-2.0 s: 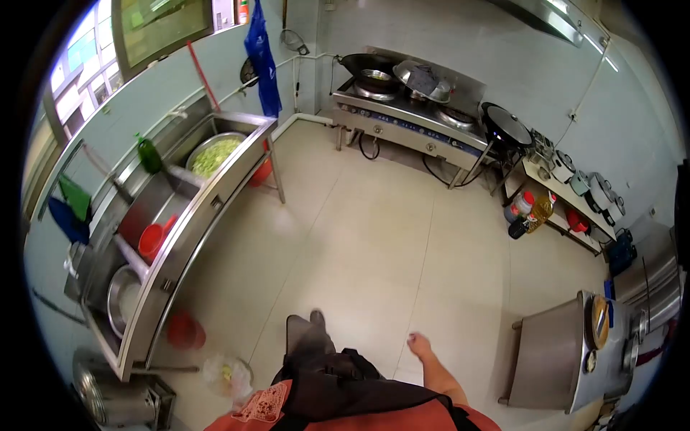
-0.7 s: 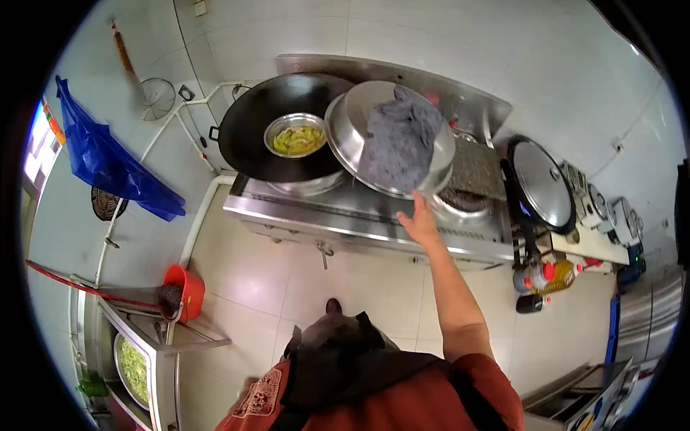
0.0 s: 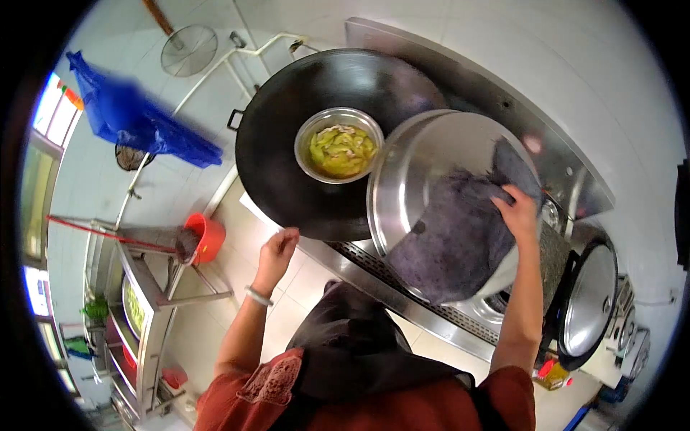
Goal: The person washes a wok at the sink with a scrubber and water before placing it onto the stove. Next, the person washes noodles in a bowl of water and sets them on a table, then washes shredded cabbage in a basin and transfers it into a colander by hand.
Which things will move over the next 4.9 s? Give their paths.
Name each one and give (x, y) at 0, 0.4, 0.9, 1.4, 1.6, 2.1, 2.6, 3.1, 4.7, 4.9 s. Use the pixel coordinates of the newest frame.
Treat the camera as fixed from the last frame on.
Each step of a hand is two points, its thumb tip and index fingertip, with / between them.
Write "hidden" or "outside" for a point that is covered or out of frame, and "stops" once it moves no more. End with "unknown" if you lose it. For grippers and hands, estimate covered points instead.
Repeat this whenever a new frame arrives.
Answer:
steel bowl of cooked vegetables and meat: (339, 145) (340, 149) (334, 146) (341, 149) (371, 174) (467, 249) (518, 393) outside (599, 376) (600, 370)
large steel wok lid: (453, 205) (503, 265) (497, 261) (484, 253) (489, 255) (504, 276) (485, 274) stops
dark gray cloth: (458, 232) (496, 297) (483, 282) (481, 257) (486, 258) (510, 271) (482, 272) stops
left hand: (295, 240)/(295, 231) (322, 175)/(325, 181) (327, 174)/(327, 171) (325, 207)/(326, 203) (346, 234)/(347, 231) (436, 302)/(439, 296) (502, 413)/(502, 413) outside (562, 423)/(559, 421) outside
right hand: (497, 200)/(506, 190) (540, 277)/(548, 272) (530, 274)/(540, 271) (521, 248)/(529, 239) (516, 255)/(524, 246) (515, 297)/(534, 289) outside/(505, 428) outside (592, 388)/(591, 386) (592, 382)/(591, 381)

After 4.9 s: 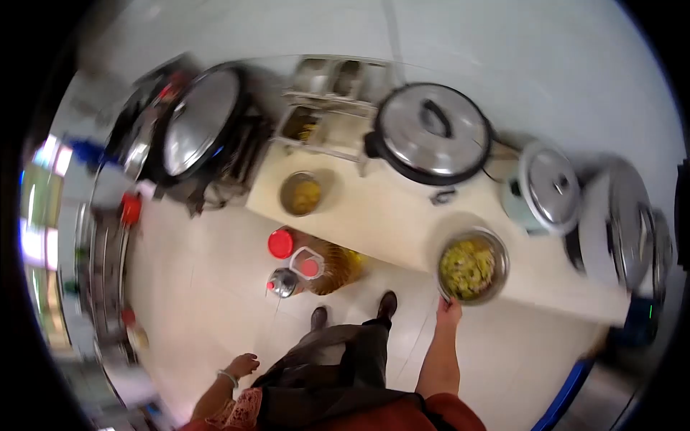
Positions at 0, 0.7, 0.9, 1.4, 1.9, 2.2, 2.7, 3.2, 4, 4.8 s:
large black wok: (124, 127) (124, 127) (124, 127) (124, 127) (124, 127) (124, 127) (124, 127) (124, 127) (127, 130) (86, 180)
left hand: (254, 367)/(257, 360) (255, 403)/(254, 399) (246, 413)/(246, 409) (157, 352)/(158, 348) (166, 335)/(170, 336) (145, 304)/(148, 308) (100, 215)/(103, 215) (97, 189)/(100, 190) (107, 136)/(108, 135) (75, 202)/(76, 202)
right hand: (453, 298)/(452, 295) (375, 320)/(376, 317) (323, 347)/(326, 341) (219, 311)/(222, 305) (147, 250)/(150, 248) (124, 230)/(126, 228) (112, 159)/(112, 156) (120, 125)/(121, 120) (145, 96)/(148, 94) (90, 141)/(91, 138)

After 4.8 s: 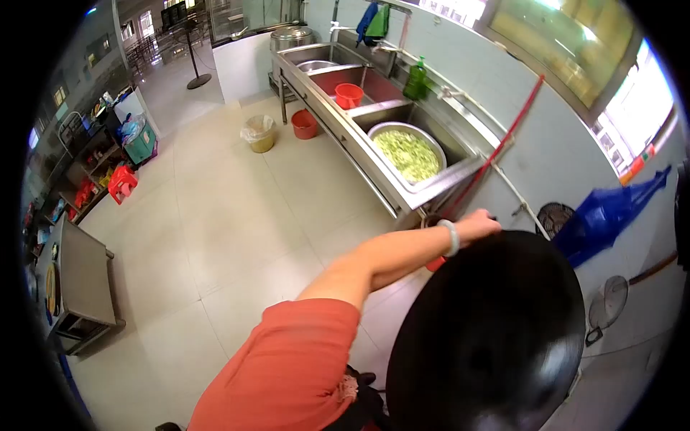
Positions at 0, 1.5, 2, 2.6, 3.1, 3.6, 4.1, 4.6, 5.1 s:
large black wok: (487, 336) (282, 65) (327, 65) (321, 96) (317, 102) (325, 83) (327, 68) (326, 65) (324, 58)
steel wool scrubber: hidden (354, 94) hidden hidden hidden (399, 78) (364, 46) (369, 73) (360, 78)
left hand: (479, 213)/(478, 210) (233, 20)/(234, 24) (289, 25)/(289, 27) (281, 39)/(282, 41) (277, 43)/(277, 44) (287, 34)/(286, 36) (296, 30)/(294, 32) stops
right hand: (546, 423)/(552, 419) (342, 78)/(341, 74) (387, 90)/(391, 89) (386, 97)/(384, 99) (363, 110)/(363, 111) (400, 68)/(403, 62) (373, 39)/(379, 38) (370, 70)/(383, 67) (352, 82)/(354, 79)

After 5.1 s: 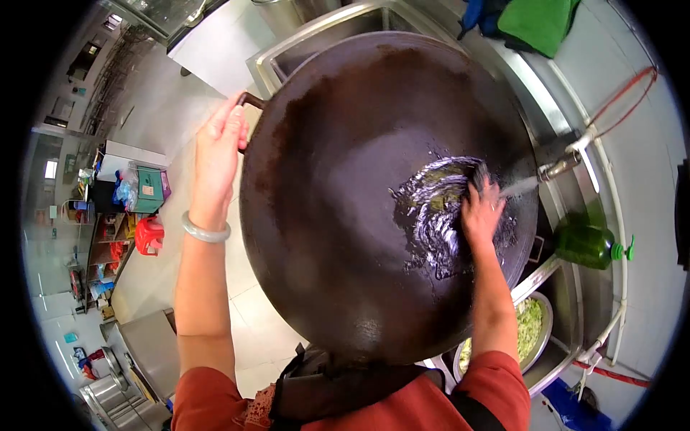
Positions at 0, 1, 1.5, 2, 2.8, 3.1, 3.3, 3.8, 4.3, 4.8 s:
large black wok: (386, 197) (371, 169) (358, 179) (373, 215) (404, 209) (411, 208) (410, 205) (407, 199) (422, 211) (361, 177)
steel wool scrubber: (480, 181) (463, 76) (444, 114) (458, 270) (486, 199) (419, 235) (529, 224) (485, 189) (559, 199) (559, 199)
right hand: (461, 205)/(467, 189) (429, 94)/(451, 76) (396, 129)/(420, 111) (440, 296)/(447, 271) (448, 215)/(466, 197) (423, 259)/(417, 242) (524, 237)/(519, 222) (463, 195)/(471, 179) (539, 247)/(549, 243) (473, 232)/(470, 225)

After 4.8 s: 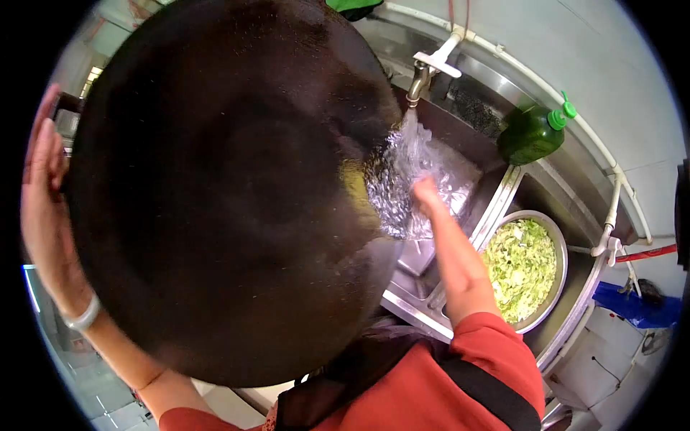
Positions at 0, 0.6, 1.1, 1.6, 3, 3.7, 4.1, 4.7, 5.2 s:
large black wok: (232, 189) (182, 238) (354, 348) (499, 427) outside stops
right hand: (416, 187)/(412, 182) (379, 193)/(384, 183) (480, 379)/(500, 369) outside outside outside outside outside outside

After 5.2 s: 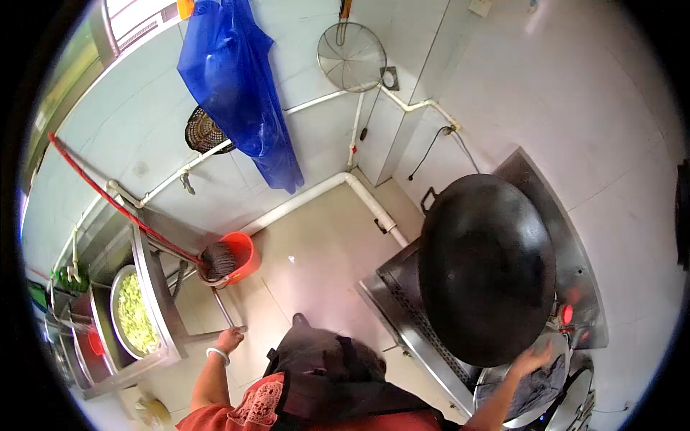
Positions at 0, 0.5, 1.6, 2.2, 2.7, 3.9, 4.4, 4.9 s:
left hand: (242, 336)/(240, 332) (251, 266)/(249, 260) (269, 213)/(269, 213) (275, 214)/(272, 217) (258, 228)/(257, 228) outside outside (68, 333)/(69, 330)
right hand: (537, 349)/(551, 341) (426, 126)/(427, 124) (459, 116)/(458, 118) (437, 124)/(441, 125) (350, 204)/(349, 206) (96, 351)/(93, 346) (69, 325)/(71, 325) (70, 326)/(71, 326)

